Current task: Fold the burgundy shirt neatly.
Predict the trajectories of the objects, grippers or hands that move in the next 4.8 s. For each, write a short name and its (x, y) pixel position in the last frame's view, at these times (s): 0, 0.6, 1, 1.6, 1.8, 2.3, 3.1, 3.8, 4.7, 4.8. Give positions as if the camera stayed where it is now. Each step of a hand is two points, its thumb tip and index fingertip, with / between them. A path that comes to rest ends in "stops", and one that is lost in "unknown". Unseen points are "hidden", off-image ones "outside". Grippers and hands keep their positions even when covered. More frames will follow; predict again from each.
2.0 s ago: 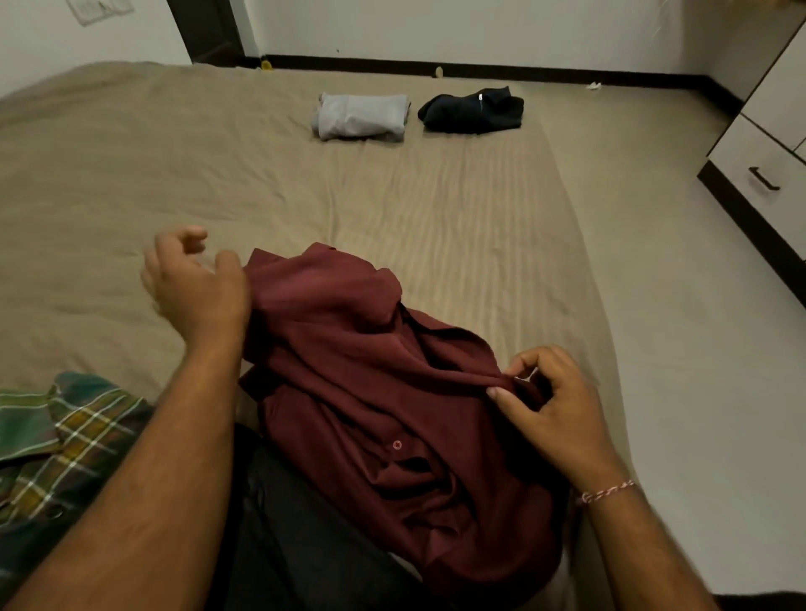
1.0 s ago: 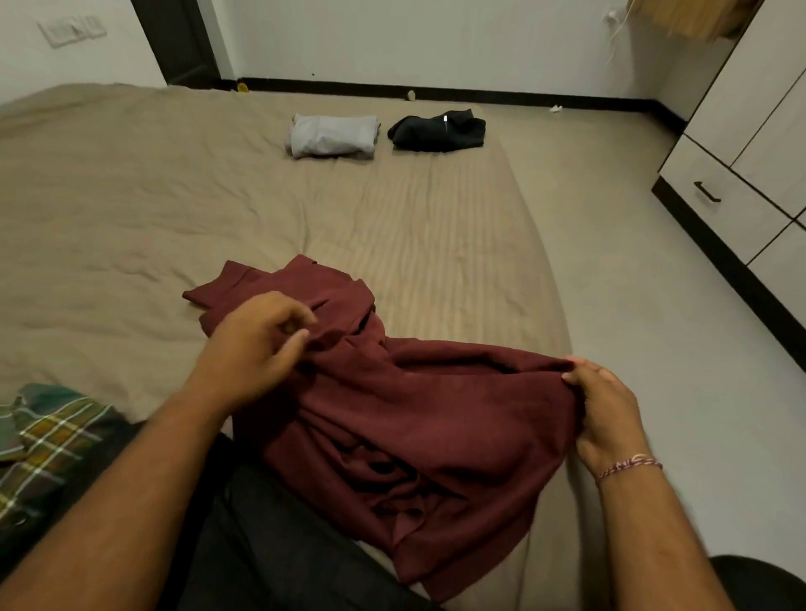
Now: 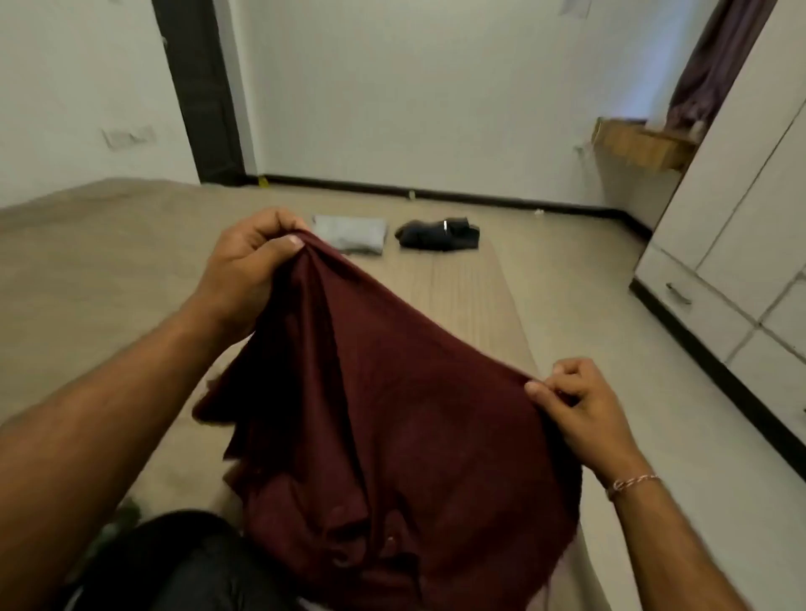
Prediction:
burgundy shirt: (397, 435) (354, 441) (342, 481) (335, 35) (321, 160) (334, 364) (337, 403) (341, 406) (344, 377) (344, 386)
left hand: (302, 247)/(313, 244) (271, 350)/(289, 335) (269, 474)/(280, 455) (280, 27)/outside (216, 183)/(233, 158) (126, 426)/(132, 402) (223, 488)/(235, 431) (136, 495)/(172, 470) (294, 423)/(315, 376) (282, 459)/(307, 413)
right hand: (527, 392)/(536, 410) (479, 369)/(475, 366) (429, 500)/(432, 482) (493, 82)/(505, 79) (499, 203)/(500, 199) (538, 485)/(515, 457) (496, 536)/(473, 494) (519, 507)/(494, 501) (460, 433)/(461, 398) (440, 481)/(436, 433)

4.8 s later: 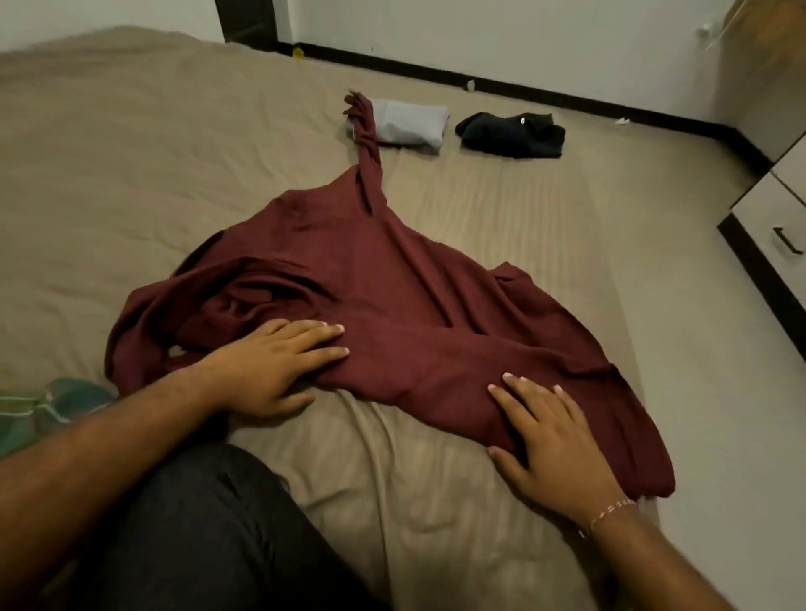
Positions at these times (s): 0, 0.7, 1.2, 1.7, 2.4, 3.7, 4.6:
burgundy shirt: (390, 321) (395, 315) (391, 324) (412, 339) (414, 333) (405, 321) (401, 370)
left hand: (312, 397)/(343, 346) (107, 319)/(98, 339) (225, 262)/(234, 263) (266, 303)/(283, 284) (300, 296)/(289, 295) (260, 334)/(305, 300) (354, 248)/(373, 242)
right hand: (497, 448)/(497, 391) (323, 415)/(333, 360) (426, 382)/(409, 362) (472, 448)/(522, 402) (588, 395)/(593, 381) (560, 424)/(529, 371) (512, 298)/(526, 285)

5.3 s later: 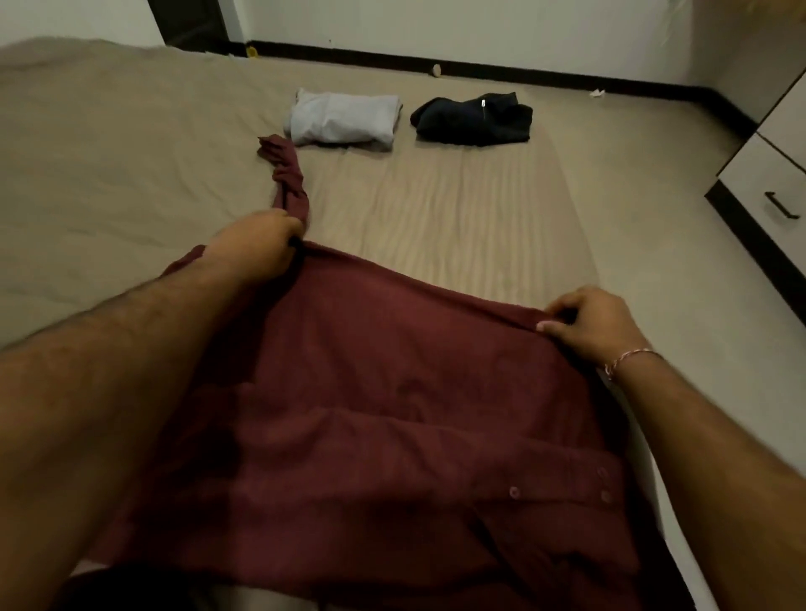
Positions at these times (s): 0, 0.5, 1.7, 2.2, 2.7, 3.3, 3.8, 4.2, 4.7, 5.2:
burgundy shirt: (390, 422) (316, 497) (336, 511) (281, 469) (211, 457) (307, 480) (336, 486) (345, 488) (327, 509) (324, 505)
left hand: (290, 245)/(292, 244) (123, 420)/(123, 401) (444, 503)/(427, 397) (97, 361)/(98, 324) (125, 348)/(116, 331) (183, 369)/(210, 354) (267, 460)/(280, 365) (318, 471)/(323, 376) (198, 444)/(236, 406) (285, 537)/(280, 503)
right hand: (541, 325)/(549, 319) (628, 528)/(647, 519) (636, 445)/(648, 412) (284, 352)/(298, 308) (186, 295)/(199, 288) (506, 406)/(498, 380) (659, 437)/(657, 433) (613, 523)/(609, 468) (677, 409)/(662, 409) (567, 495)/(546, 445)

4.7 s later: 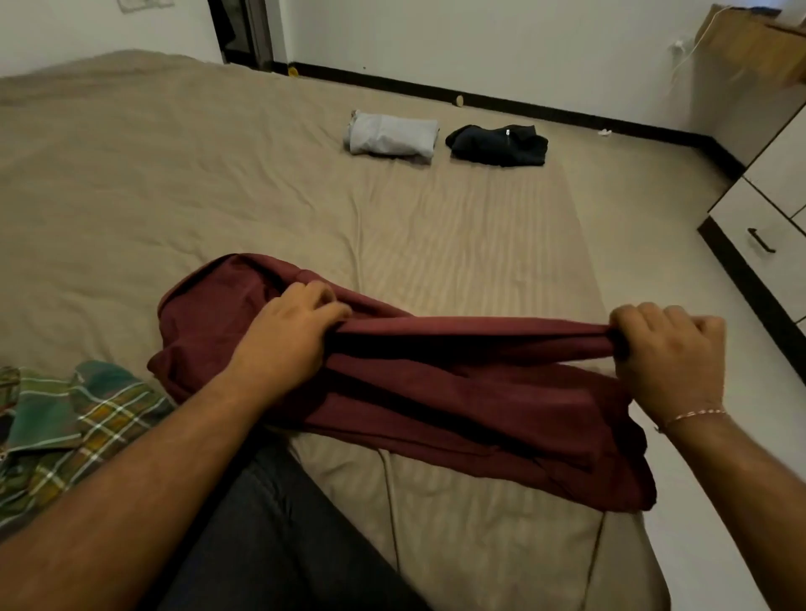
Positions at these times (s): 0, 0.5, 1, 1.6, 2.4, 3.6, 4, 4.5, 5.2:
burgundy shirt: (403, 384) (398, 386) (398, 381) (392, 383) (384, 374) (337, 365) (329, 363) (326, 358) (401, 380)
left hand: (321, 334)/(345, 313) (384, 386)/(371, 379) (353, 310)/(340, 316) (351, 373)/(381, 341) (521, 406)/(505, 363) (455, 395)/(455, 373) (446, 366)/(449, 357) (485, 458)/(469, 379) (411, 362)/(418, 312)
right hand: (639, 332)/(629, 332) (564, 393)/(551, 365) (661, 380)/(654, 375) (638, 437)/(625, 409) (600, 435)/(621, 420) (531, 362)/(537, 353) (495, 415)/(473, 396) (471, 404)/(480, 406) (540, 361)/(549, 349)

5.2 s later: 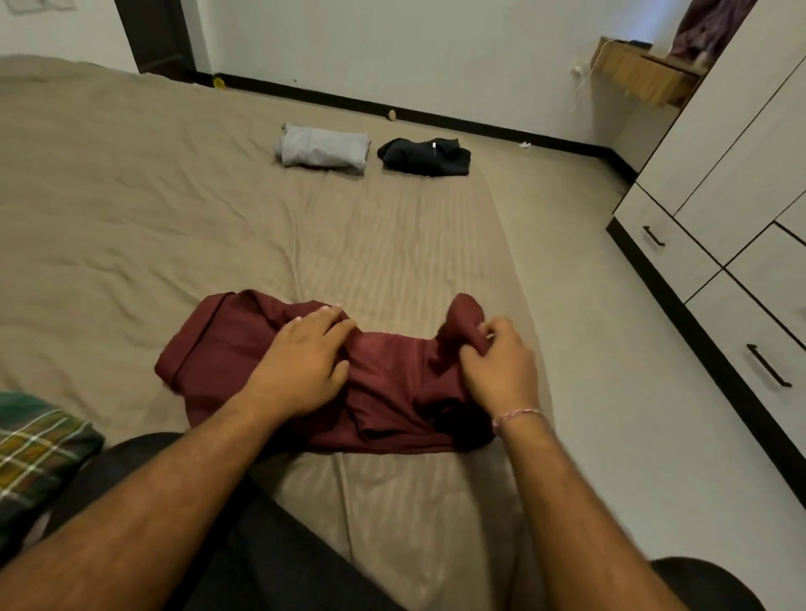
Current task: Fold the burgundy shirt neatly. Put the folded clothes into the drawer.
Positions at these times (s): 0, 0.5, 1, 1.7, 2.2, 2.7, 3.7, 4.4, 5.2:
burgundy shirt: (340, 378) (307, 372) (377, 377) (299, 370) (263, 245) (293, 350) outside (248, 262) hidden
left hand: (349, 360)/(353, 313) (368, 375)/(368, 331) (284, 316)/(295, 307) (291, 336)/(292, 332) (223, 287)/(286, 294) (280, 319)/(279, 326) (66, 383)/(26, 345) (508, 267)/(517, 223) outside
right hand: (465, 348)/(471, 336) (410, 363)/(435, 371) (491, 355)/(491, 350) (356, 349)/(372, 360) (289, 306)/(279, 272) (360, 344)/(382, 327) (106, 343)/(107, 295) (528, 279)/(548, 248) outside

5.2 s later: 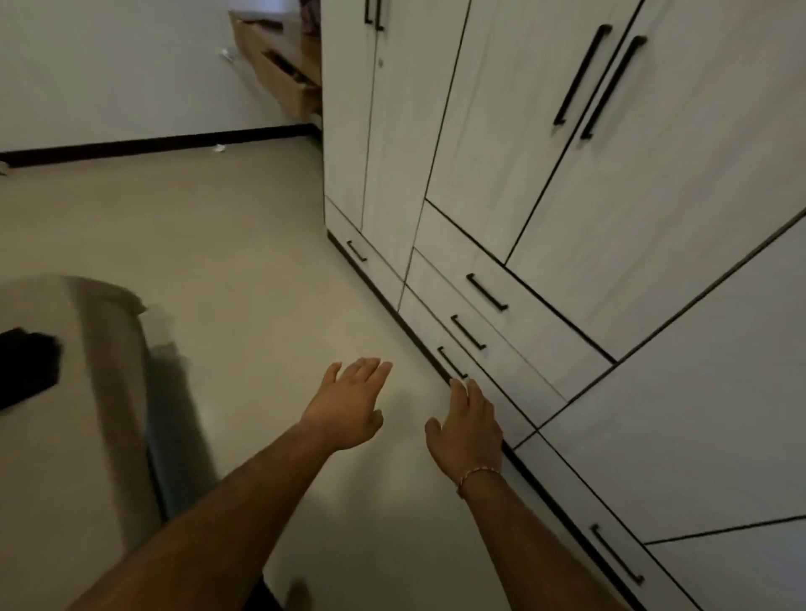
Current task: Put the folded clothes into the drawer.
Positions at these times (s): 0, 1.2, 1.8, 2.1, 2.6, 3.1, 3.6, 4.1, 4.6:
white wardrobe drawer with black handle: (497, 296) (493, 264) (463, 241) (448, 241) (399, 206) hidden hidden hidden hidden
folded black garment with zipper: (23, 365) (23, 365) (23, 365) (23, 365) (23, 365) (23, 365) outside outside (43, 253)
left hand: (381, 409)/(386, 357) (459, 282)/(475, 271) (433, 258)/(441, 255) (414, 255)/(420, 258) (262, 232)/(268, 234) outside outside outside outside
right hand: (431, 420)/(456, 381) (466, 297)/(491, 290) (442, 277)/(442, 289) (426, 254)/(434, 256) (284, 212)/(287, 209) (48, 279)/(53, 280) (5, 338)/(5, 337) outside/(15, 317) (52, 230)/(51, 227)

